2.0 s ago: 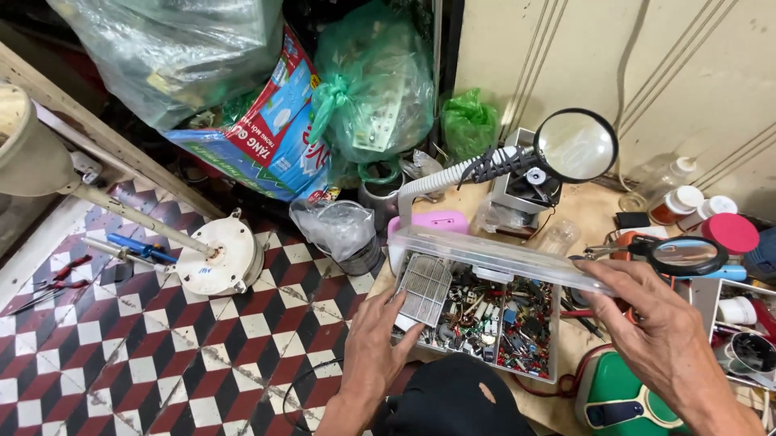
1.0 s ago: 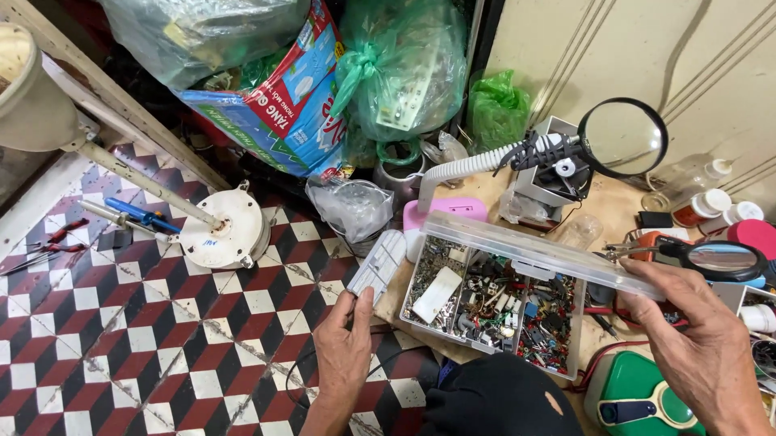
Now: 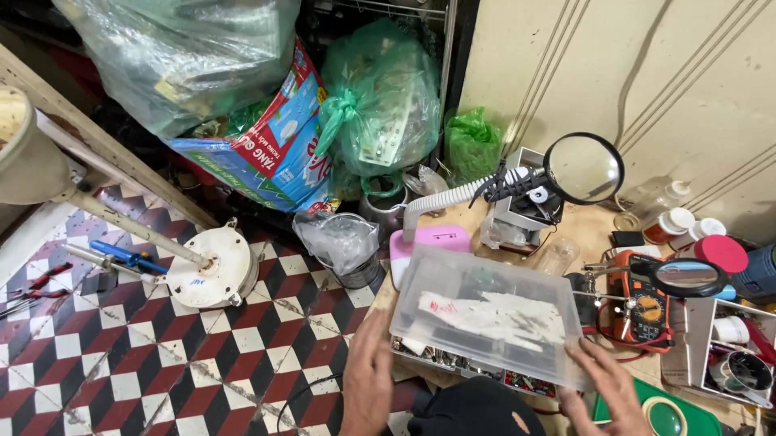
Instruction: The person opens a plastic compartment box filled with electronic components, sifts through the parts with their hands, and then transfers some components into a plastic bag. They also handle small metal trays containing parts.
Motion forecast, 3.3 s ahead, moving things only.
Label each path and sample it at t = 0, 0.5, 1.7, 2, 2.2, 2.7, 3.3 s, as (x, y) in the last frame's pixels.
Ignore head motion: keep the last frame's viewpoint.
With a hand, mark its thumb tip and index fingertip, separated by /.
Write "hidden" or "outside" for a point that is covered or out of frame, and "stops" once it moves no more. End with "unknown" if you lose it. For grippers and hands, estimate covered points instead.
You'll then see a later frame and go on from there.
left hand: (386, 332)/(382, 305) (419, 317)/(398, 305) (454, 332)/(438, 284) (516, 252)/(501, 226) (520, 206)/(508, 194) (513, 203)/(489, 182) (406, 211)/(420, 195)
right hand: (561, 391)/(569, 345) (551, 365)/(567, 362) unknown

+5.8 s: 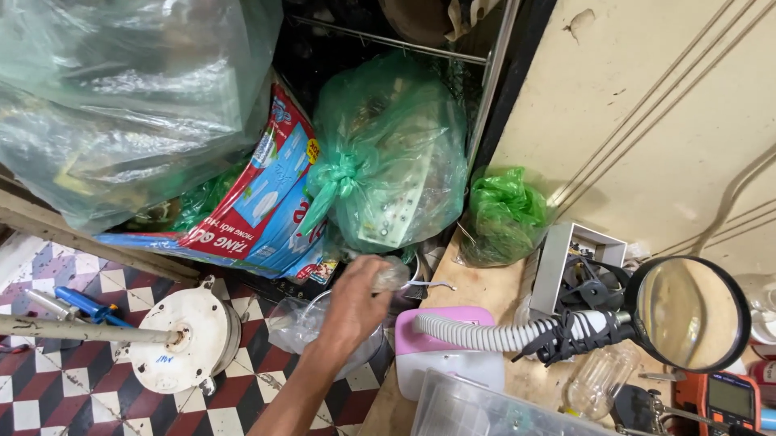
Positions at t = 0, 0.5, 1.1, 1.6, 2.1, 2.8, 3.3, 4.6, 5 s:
clear plastic bottle with yellow cap: (603, 379) (603, 379) (603, 379) (603, 379) (593, 376) (645, 369) (549, 435) (402, 278) (406, 275)
small crumpled clear plastic wrapper: (388, 276) (412, 263) hidden hidden hidden hidden hidden hidden hidden
left hand: (389, 295)/(390, 272) (421, 266)/(404, 280) (406, 273)/(413, 258) (424, 278)/(409, 281) (380, 266)/(380, 269) (361, 252)/(367, 243) outside (399, 267)/(376, 285) (384, 255)/(379, 264)

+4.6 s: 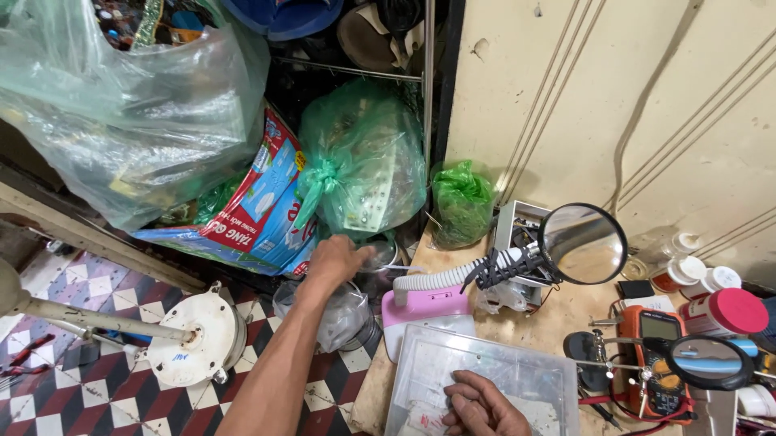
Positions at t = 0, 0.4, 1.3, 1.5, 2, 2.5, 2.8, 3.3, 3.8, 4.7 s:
magnifier lamp with pink base: (463, 276) (463, 276) (463, 276) (463, 276) (463, 276) (463, 276) (467, 267) (468, 209) (494, 250) (477, 204)
clear plastic bottle with yellow cap: (377, 258) (385, 263) (362, 274) (365, 284) (372, 267) (378, 251) stops
left hand: (374, 248)/(356, 265) (364, 247)/(361, 257) (344, 221)/(338, 228) (329, 213)/(338, 209) (329, 207)/(330, 208) (357, 282)/(355, 250) (469, 289)/(463, 259) (468, 215)/(456, 222) (495, 247)/(481, 258) (474, 205)/(469, 204)
right hand: (455, 398)/(453, 376) (439, 398)/(440, 372) (355, 316)/(342, 282) (362, 310)/(352, 279) (361, 259)/(360, 228) (451, 389)/(452, 381) (563, 428)/(562, 400) (500, 343)/(502, 350) (456, 312)/(465, 326) (437, 310)/(443, 298)

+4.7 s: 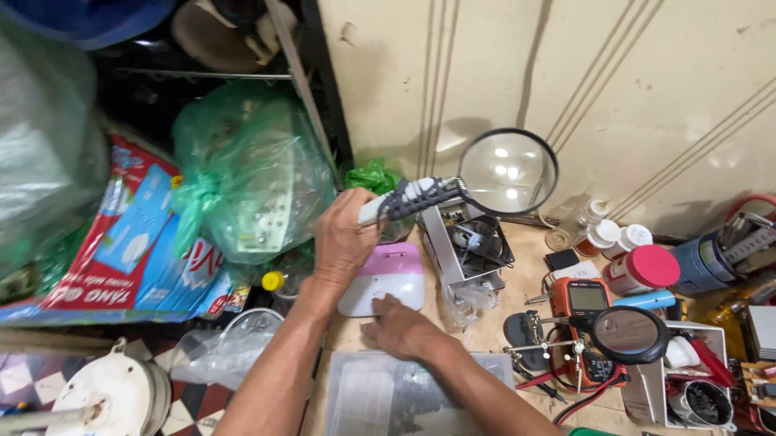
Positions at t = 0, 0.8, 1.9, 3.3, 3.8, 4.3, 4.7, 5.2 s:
magnifier lamp with pink base: (382, 207) (398, 214) stops
metal tray holding a black fan: (470, 242) (468, 239) (383, 279) (391, 280) stops
metal tray with small black chips: hidden (479, 268) (479, 268) (479, 268) (473, 277) (484, 282) stops
clear plastic bag of components: (469, 303) (469, 303) (469, 303) (574, 238) (574, 248) (567, 262) stops
left hand: (380, 208)/(374, 209) (462, 248)/(442, 235) (357, 287)/(359, 289) (403, 286)/(405, 264) (457, 324)/(456, 333) (460, 328)/(456, 339) stops
right hand: (361, 328)/(371, 311) (556, 393)/(550, 357) (517, 340)/(514, 308) (628, 215)/(623, 205) (633, 230)/(625, 211) (620, 252)/(613, 235) (626, 252)/(618, 234) (630, 254)/(622, 234)

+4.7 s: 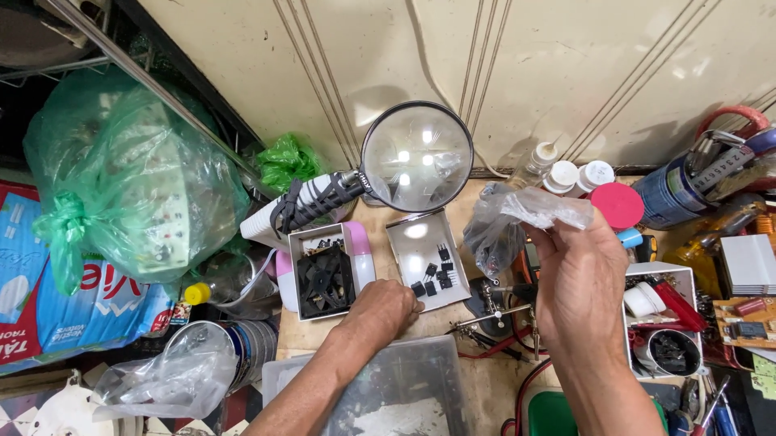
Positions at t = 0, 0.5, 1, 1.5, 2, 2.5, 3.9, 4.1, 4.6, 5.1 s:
metal tray with small black chips: (428, 260) (428, 255) (437, 236) stops
clear plastic bag of components: (507, 225) (504, 226) (482, 286) hidden hidden hidden outside outside outside outside
left hand: (410, 314)/(409, 323) (408, 310)/(410, 319) (416, 287)/(422, 294) outside/(302, 395) outside outside outside outside outside outside
right hand: (551, 215)/(541, 194) (555, 217)/(546, 193) (580, 232)/(567, 208) (442, 431)/(394, 426) outside/(409, 403) outside outside/(436, 412) outside outside outside

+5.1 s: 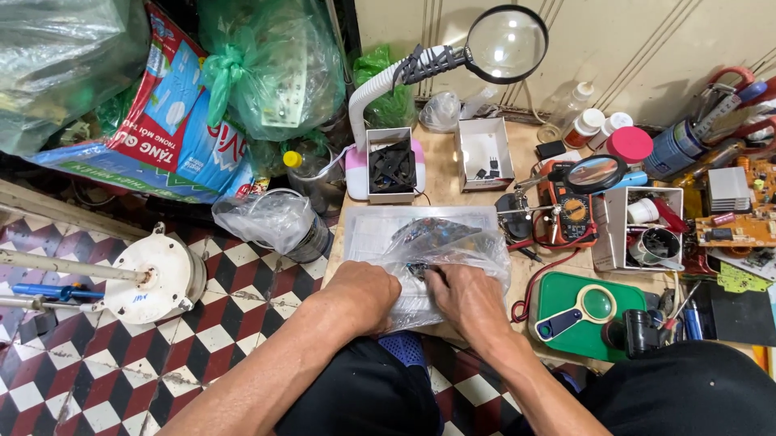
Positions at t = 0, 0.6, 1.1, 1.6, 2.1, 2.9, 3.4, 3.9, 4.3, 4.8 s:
clear plastic bag of components: (441, 259) (447, 264) (451, 269) (446, 270) (464, 263) (452, 258) (440, 258) (451, 256) (444, 261) (432, 262)
left hand: (389, 319)/(383, 299) (403, 280)/(404, 277) (392, 309)/(403, 310) (401, 303)/(398, 312) (420, 272)/(447, 257) (426, 278)/(425, 249) (410, 283)/(403, 250) (440, 281)/(454, 245) (427, 321)/(446, 286) (426, 336)/(449, 288)
right hand: (429, 279)/(435, 293) (478, 276)/(476, 280) (504, 307)/(503, 283) (481, 286)/(461, 266) (530, 279)/(509, 241) (505, 255)/(503, 227) (508, 239)/(492, 228) (508, 231)/(486, 228) (501, 234)/(483, 232) (478, 233)/(465, 249)

